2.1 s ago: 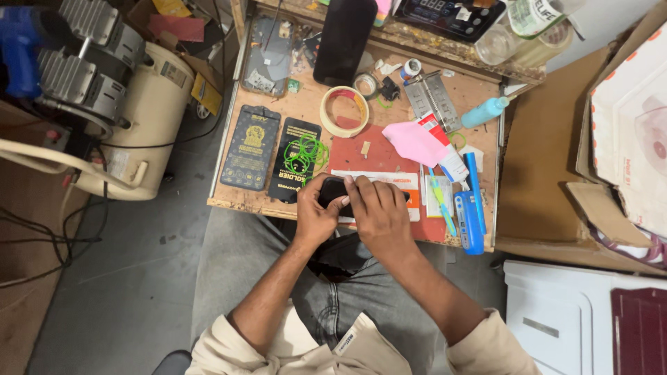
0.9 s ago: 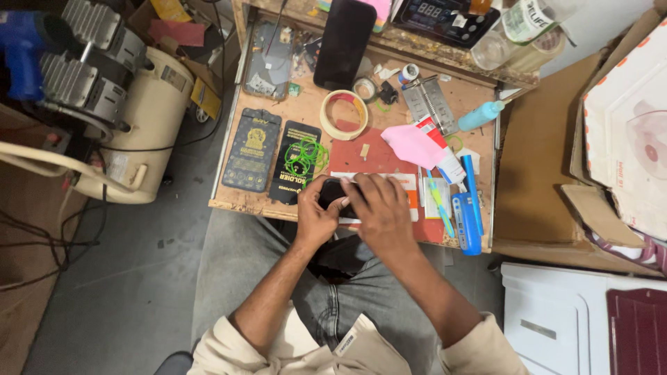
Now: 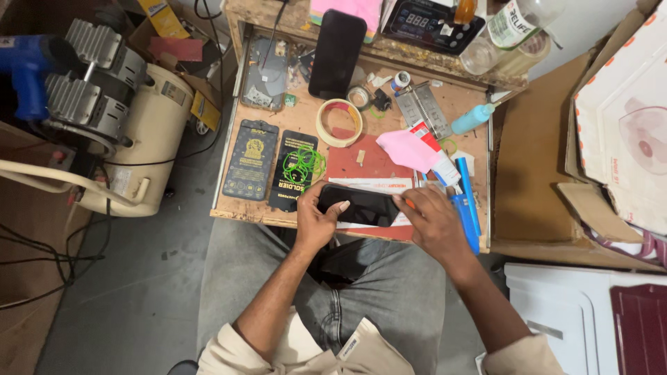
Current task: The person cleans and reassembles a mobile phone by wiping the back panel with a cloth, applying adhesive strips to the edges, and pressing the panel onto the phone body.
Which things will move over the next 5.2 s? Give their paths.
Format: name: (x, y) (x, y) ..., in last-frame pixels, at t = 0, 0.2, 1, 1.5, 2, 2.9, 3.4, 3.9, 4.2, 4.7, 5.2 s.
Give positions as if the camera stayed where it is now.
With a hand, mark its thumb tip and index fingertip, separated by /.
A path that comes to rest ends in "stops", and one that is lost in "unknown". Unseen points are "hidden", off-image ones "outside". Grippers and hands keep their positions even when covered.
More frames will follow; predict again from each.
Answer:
black smartphone: (359, 205) (359, 207) (357, 211) (356, 214) stops
small thin metal blade: (401, 198) (397, 194) (383, 180) (373, 205) (378, 211) (388, 210) (369, 204) (371, 207) (375, 209) hidden hidden
right hand: (412, 213)/(398, 196) (407, 189)/(402, 170) (384, 182)/(384, 177) (384, 217)/(377, 205) (391, 234)/(381, 209) (407, 219)/(391, 206) (375, 218)/(368, 204) (377, 223)/(371, 205) (383, 229)/(378, 211) (354, 202)/(348, 183) (371, 214)/(368, 196)

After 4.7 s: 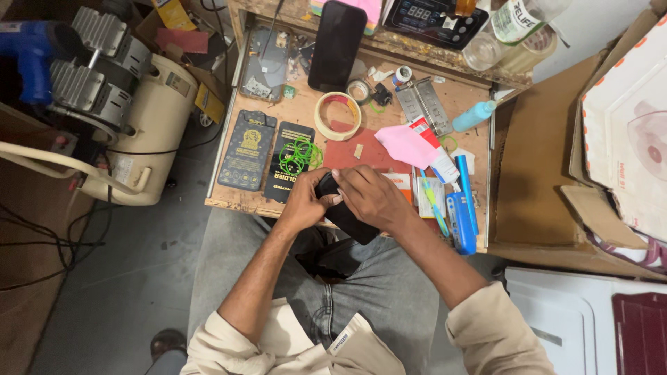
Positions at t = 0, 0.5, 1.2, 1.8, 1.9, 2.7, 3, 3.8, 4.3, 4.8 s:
black smartphone: (350, 209) (347, 208) (345, 206) (345, 192) stops
right hand: (346, 192)/(340, 172) (363, 205)/(359, 186) (360, 208)/(358, 189) (356, 200)/(347, 179) (372, 194)/(360, 176) (347, 184)/(344, 174) (341, 189)/(333, 171) (353, 181)/(351, 169) (341, 187)/(330, 169) (356, 197)/(341, 176)

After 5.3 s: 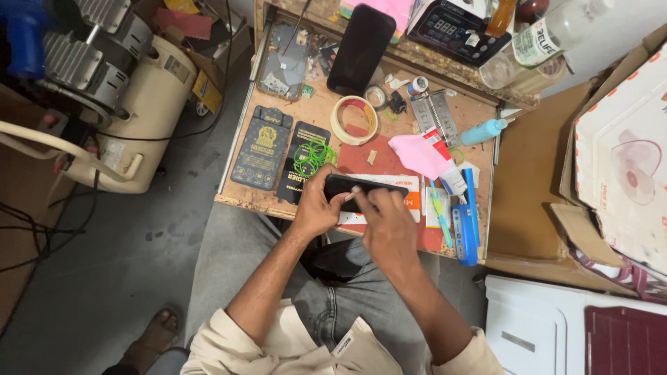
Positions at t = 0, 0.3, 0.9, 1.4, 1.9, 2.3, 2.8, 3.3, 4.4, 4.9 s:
black smartphone: (365, 194) (365, 193) (363, 192) (364, 191) (363, 194) (362, 194) (359, 192) (359, 193) (350, 216) (342, 216)
small thin metal blade: hidden hidden hidden hidden hidden hidden hidden (422, 184) (397, 190) (365, 181)
left hand: (349, 192)/(343, 180) (349, 192)/(342, 179) (348, 190)/(339, 178) (347, 190)/(340, 176) (349, 189)/(340, 178) (348, 191)/(339, 179) (342, 189)/(334, 180) (346, 190)/(337, 181) (374, 212)/(361, 196) (366, 205)/(357, 195)
right hand: (370, 213)/(358, 182) (365, 208)/(352, 172) (367, 212)/(350, 179) (360, 219)/(351, 179) (369, 213)/(359, 173) (383, 219)/(375, 181) (362, 211)/(351, 176) (423, 197)/(426, 189) (410, 197)/(406, 187) (373, 186)/(370, 176)

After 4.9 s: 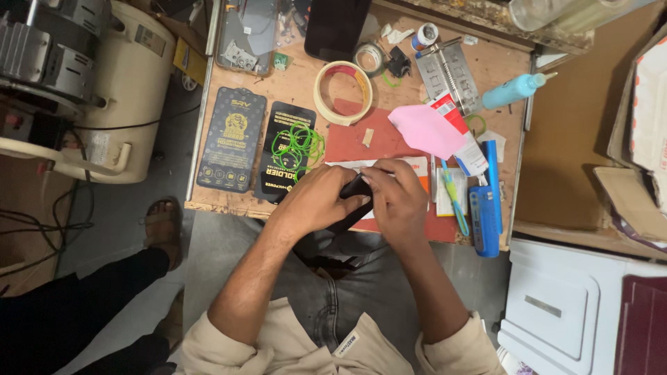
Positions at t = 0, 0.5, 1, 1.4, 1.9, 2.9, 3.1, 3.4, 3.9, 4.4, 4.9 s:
small thin metal blade: (361, 173) (366, 173) (368, 175) (375, 180) (375, 173) hidden hidden hidden hidden hidden (390, 167)
left hand: (363, 201)/(354, 188) (361, 201)/(347, 190) (364, 205)/(350, 194) (364, 206)/(348, 196) (366, 206)/(354, 195) (366, 206)/(353, 192) (362, 205)/(352, 191) (363, 212)/(349, 193) (366, 213)/(363, 161) (365, 214)/(363, 157) (366, 216)/(363, 185)
right hand: (372, 177)/(367, 167) (377, 199)/(369, 175) (385, 198)/(370, 174) (388, 197)/(372, 174) (376, 182)/(380, 165) (366, 182)/(366, 170) (363, 190)/(360, 173) (369, 201)/(357, 187) (368, 192)/(359, 178) (363, 194)/(355, 184) (397, 173)/(394, 160)

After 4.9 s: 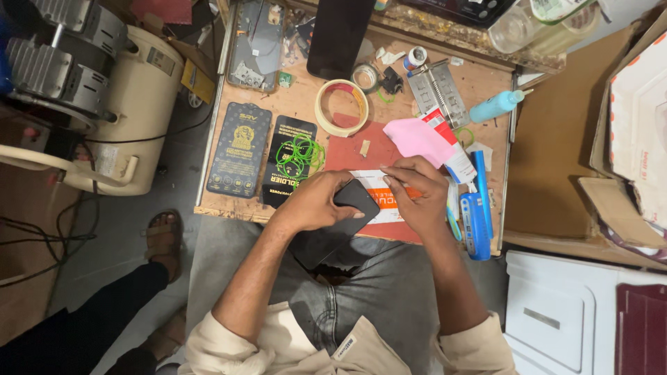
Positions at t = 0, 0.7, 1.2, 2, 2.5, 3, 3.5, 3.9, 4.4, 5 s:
black smartphone: (333, 223) (338, 220) (337, 222) (338, 226) (342, 224) (311, 195) (291, 183) (276, 179) (254, 179) (276, 184)
orange and white Mercury packet: (376, 196) (376, 196) (376, 196) (376, 196) (376, 196) (377, 188) (377, 207) (432, 183) (381, 207) (373, 209)
pink cloth: (419, 142) (419, 142) (419, 142) (419, 142) (419, 142) (419, 142) (419, 142) (419, 142) (419, 142) (439, 126)
small thin metal blade: (381, 173) (385, 187) (370, 201) (376, 220) (383, 218) hidden hidden hidden hidden hidden
left hand: (359, 219)/(356, 191) (356, 216)/(354, 196) (357, 214)/(353, 193) (358, 216)/(348, 194) (360, 214)/(349, 197) (305, 163)/(286, 147) (262, 160)/(260, 141) (238, 157)/(245, 143) (202, 159)/(212, 139) (233, 163)/(240, 144)
right hand: (388, 178)/(385, 166) (390, 191)/(388, 187) (374, 209)/(373, 199) (377, 217)/(378, 210) (394, 215)/(394, 213) (394, 193)/(398, 174) (380, 211)/(391, 186) (457, 189)/(489, 189) (395, 203)/(398, 179) (461, 127)/(470, 107)

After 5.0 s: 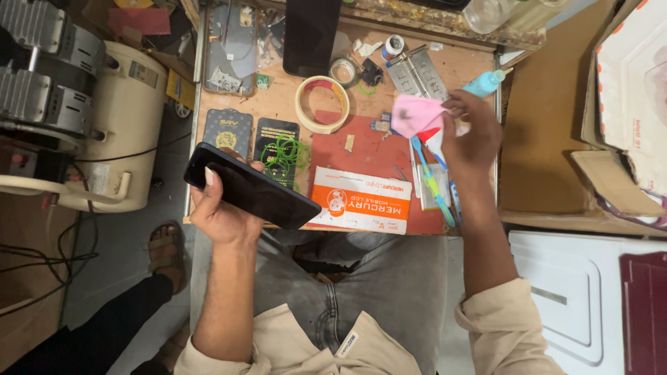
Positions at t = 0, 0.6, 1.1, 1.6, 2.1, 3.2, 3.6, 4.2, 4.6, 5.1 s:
black smartphone: (253, 187) (346, 204) (352, 200) (347, 203) (346, 200) (351, 200) stops
grey screen protector with gold print: (224, 150) (224, 150) (224, 150) (223, 155) (241, 119) (235, 121) stops
left hand: (210, 170)/(216, 150) (343, 193)/(336, 178) (338, 192)/(314, 174) (251, 169)/(195, 145) (243, 153)/(210, 108) (227, 191)/(228, 169) (225, 191)/(224, 166) (345, 211)/(316, 168) (344, 205)/(327, 176) (349, 215)/(329, 166)
right hand: (440, 113)/(448, 92) (363, 200)/(367, 159) (373, 177)/(370, 166) (350, 181)/(350, 175) (351, 180)/(347, 176) (244, 202)/(236, 194) (267, 198)/(271, 196) (387, 162)/(384, 162) (370, 169)/(372, 166) (366, 179)/(370, 177)

